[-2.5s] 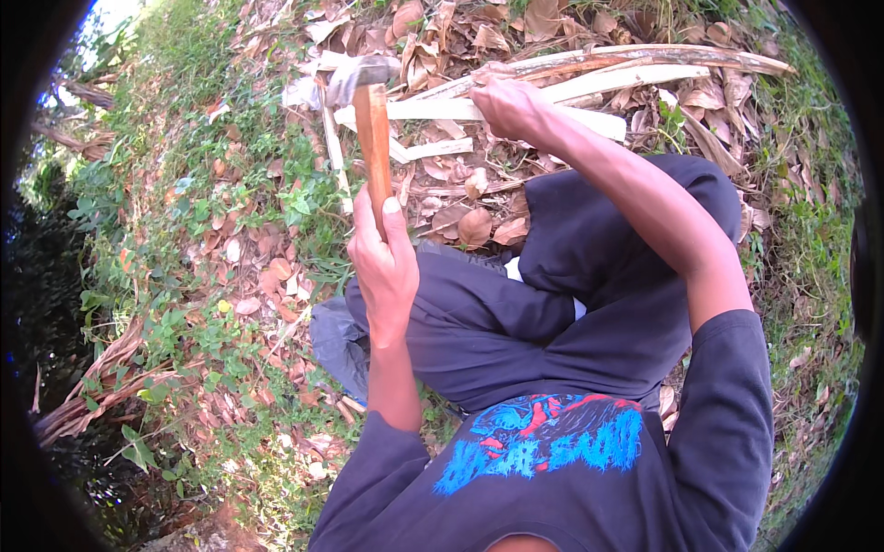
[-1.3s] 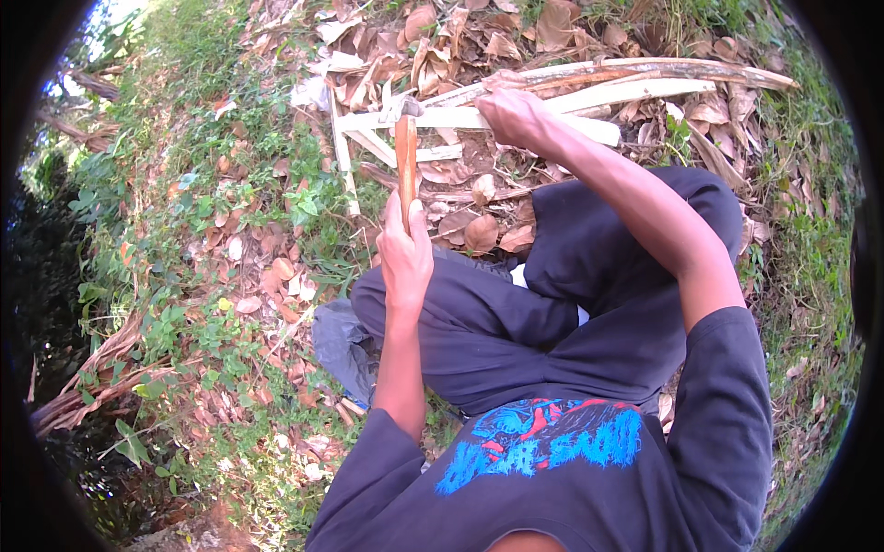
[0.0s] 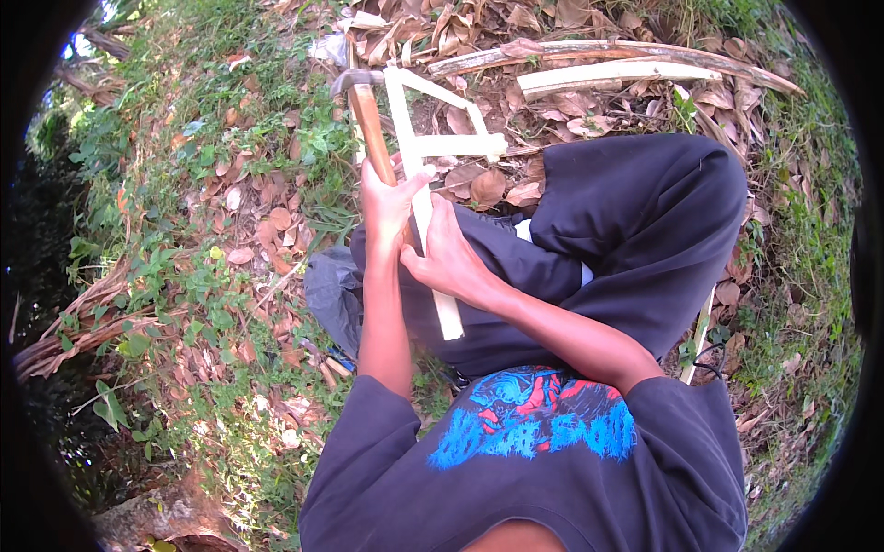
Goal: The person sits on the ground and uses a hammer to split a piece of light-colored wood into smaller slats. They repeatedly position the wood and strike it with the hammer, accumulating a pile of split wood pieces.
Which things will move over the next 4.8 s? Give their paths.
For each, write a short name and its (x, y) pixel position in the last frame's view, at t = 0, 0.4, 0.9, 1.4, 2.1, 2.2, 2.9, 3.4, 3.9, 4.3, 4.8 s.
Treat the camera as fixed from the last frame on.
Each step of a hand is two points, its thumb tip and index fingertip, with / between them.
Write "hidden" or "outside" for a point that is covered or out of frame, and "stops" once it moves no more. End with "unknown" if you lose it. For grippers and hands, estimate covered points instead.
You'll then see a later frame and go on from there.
claw hammer with wooden handle: (370, 131) (408, 96) (448, 102) (388, 117) (452, 85) (463, 79) (440, 77) (446, 92) (400, 91) (383, 88) (430, 106)
frame of pale wooden slats: (421, 159) (431, 131) (467, 124) (503, 71) (505, 69) (508, 62) (503, 69) (493, 79) (499, 74) (494, 82) (500, 69)
left hand: (427, 168)/(395, 156) (421, 160)/(392, 124) (426, 144)/(416, 114) (402, 164)/(391, 155) (467, 103)/(471, 110) (470, 101)/(473, 111) (451, 105)/(461, 111) (446, 116)/(465, 123) (418, 122)/(448, 134) (405, 119)/(435, 131) (440, 122)/(463, 140)
right hand: (412, 241)/(432, 193) (502, 91)/(503, 42) (519, 93)/(517, 60) (526, 93)/(544, 71) (518, 70)/(521, 67) (520, 72)/(521, 63) (517, 82)/(533, 84) (503, 86)/(523, 94) (506, 86)/(530, 89) (509, 100)/(518, 97) (529, 75)/(529, 74)

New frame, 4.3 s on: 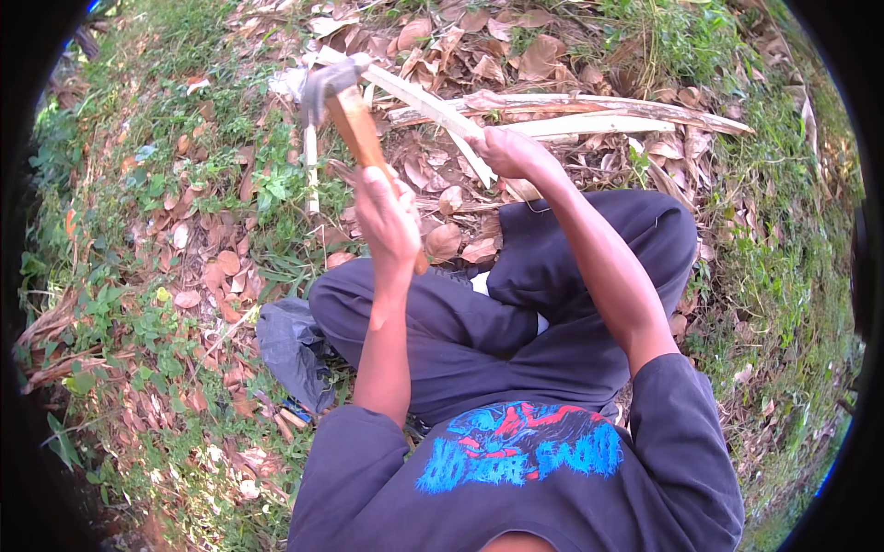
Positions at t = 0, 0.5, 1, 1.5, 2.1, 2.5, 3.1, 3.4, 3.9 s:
claw hammer with wooden handle: (362, 141) (420, 163) (386, 135) (446, 163) (442, 169) (452, 158) (401, 185) stops
frame of pale wooden slats: (459, 132) (467, 121) (463, 121) (475, 126) (476, 125) (476, 125) (477, 103) (470, 147) (404, 139)
left hand: (376, 174)/(403, 187) (409, 177)/(429, 196) (384, 166)/(422, 181) (431, 185)/(460, 202) (417, 187)/(450, 200) (436, 184)/(458, 196) (418, 152)/(399, 139) (482, 192)/(480, 154) (424, 162)/(421, 138)
right hand: (472, 153)/(480, 149) (497, 130)/(494, 127) (492, 129)/(516, 138) (487, 129)/(517, 147) (493, 118)/(525, 140) (488, 125)/(521, 143) (535, 91)/(553, 92) (513, 79)/(541, 90) (547, 203)/(544, 174)

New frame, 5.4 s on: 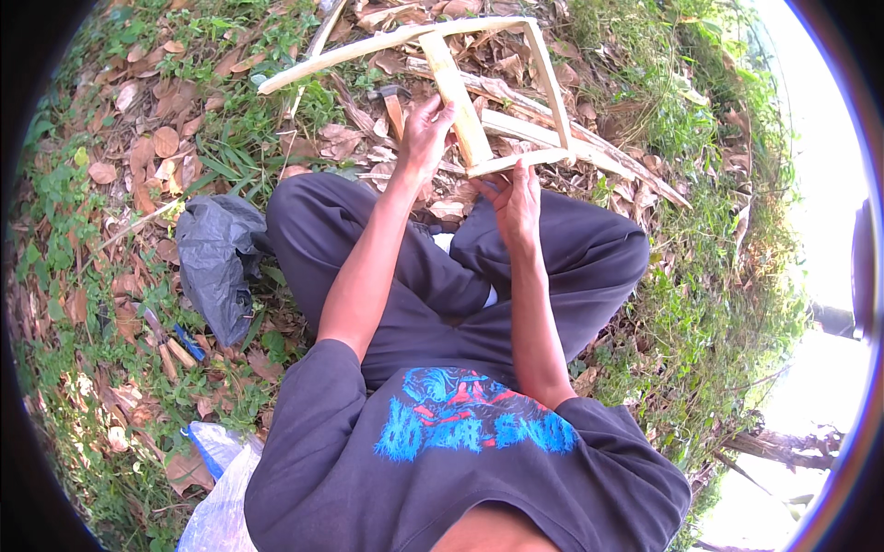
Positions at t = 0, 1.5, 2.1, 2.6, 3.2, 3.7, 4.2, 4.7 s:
frame of pale wooden slats: (453, 94) (492, 126) (492, 138) (499, 142) (501, 139) (505, 133) (497, 137) (496, 141)
left hand: (452, 103)/(461, 96) (497, 100)/(484, 82) (512, 107)/(501, 84) (528, 117)/(517, 97) (525, 120)/(515, 99) (530, 117)/(522, 93) (517, 120)/(506, 99) (513, 111)/(510, 89)
right hand: (523, 161)/(509, 150) (554, 89)/(566, 93) (534, 101)/(536, 95) (547, 112)/(551, 100) (535, 114)/(543, 103) (541, 112)/(549, 95) (545, 99)/(530, 103) (543, 102)/(530, 107)

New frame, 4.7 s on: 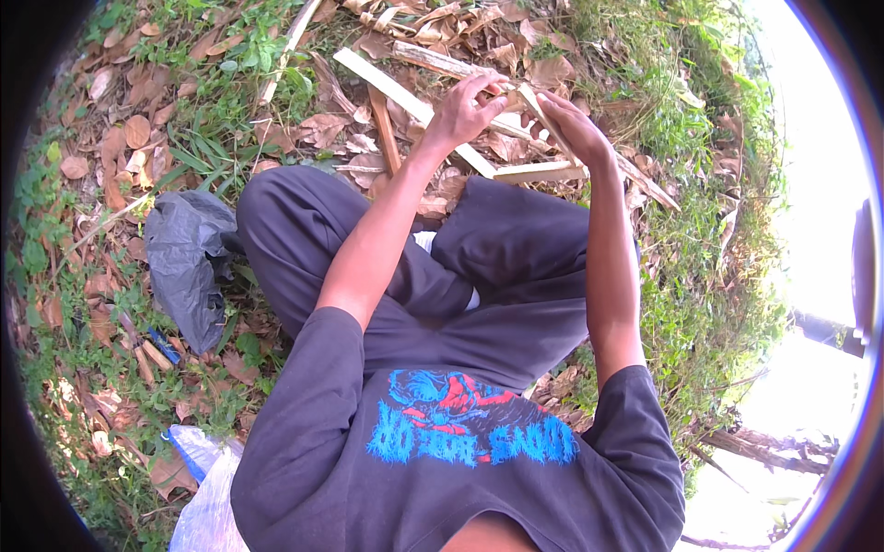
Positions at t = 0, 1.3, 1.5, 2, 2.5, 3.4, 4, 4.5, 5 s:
left hand: (507, 104)/(505, 80) (505, 115)/(497, 94) (497, 118)/(492, 95) (486, 121)/(477, 102) (445, 116)/(439, 99) (496, 116)/(483, 94) (493, 115)/(480, 95) (491, 117)/(481, 96) (474, 117)/(468, 92)
right hand: (540, 97)/(525, 101) (525, 125)/(525, 109) (518, 135)/(521, 107) (503, 130)/(508, 105) (501, 126)/(500, 103) (509, 125)/(506, 114) (509, 119)/(520, 91) (506, 116)/(514, 95) (501, 118)/(506, 100)

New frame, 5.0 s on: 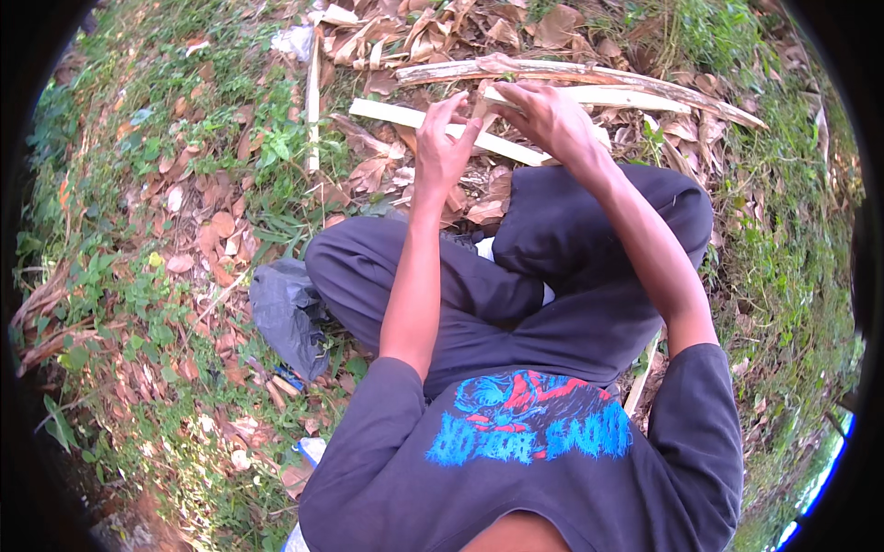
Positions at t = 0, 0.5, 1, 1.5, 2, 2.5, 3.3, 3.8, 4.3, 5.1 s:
dark gray plastic bag: (287, 313) (287, 313) (281, 300) (283, 306) (280, 310) (282, 316) (415, 324) stops
left hand: (475, 120)/(461, 98) (288, 315)/(292, 308) (288, 305)/(284, 305) (308, 298)/(305, 301) (295, 301)/(294, 302) (284, 327)/(284, 326) (428, 88)/(427, 70) (478, 76)/(476, 63) (481, 78)/(474, 73) (489, 67)/(487, 62)
right hand: (499, 110)/(499, 88) (514, 94)/(511, 79) (519, 90)/(515, 75) (502, 98)/(508, 83) (498, 102)/(503, 85) (501, 110)/(498, 84) (493, 104)/(501, 91) (490, 103)/(496, 89) (494, 96)/(493, 70) (493, 76)/(498, 63)

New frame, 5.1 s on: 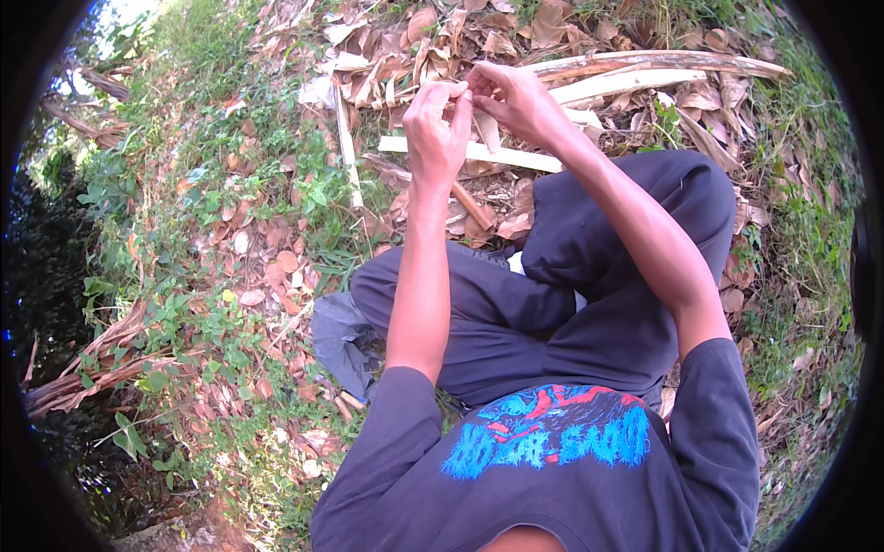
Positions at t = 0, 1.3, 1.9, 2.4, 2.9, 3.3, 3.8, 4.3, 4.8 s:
claw hammer with wooden handle: (464, 200) (409, 174) (368, 205) (334, 210) (344, 189) (381, 162) (367, 158) (353, 163) (384, 179)
frame of pale wooden slats: (488, 138) (491, 138) (487, 150) (482, 156) stops
left hand: (466, 93)/(464, 88) (410, 188)/(404, 185) (353, 209)/(356, 206) (326, 226)/(323, 228) (337, 228)/(355, 245) (362, 219)/(367, 240) (361, 223)/(362, 241) (343, 229)/(360, 247) (376, 241)/(383, 258)
right hand: (475, 99)/(477, 85) (477, 104)/(483, 98) (468, 116)/(476, 109) (461, 128)/(465, 120) (455, 128)/(462, 121) (463, 130)/(464, 127) stops

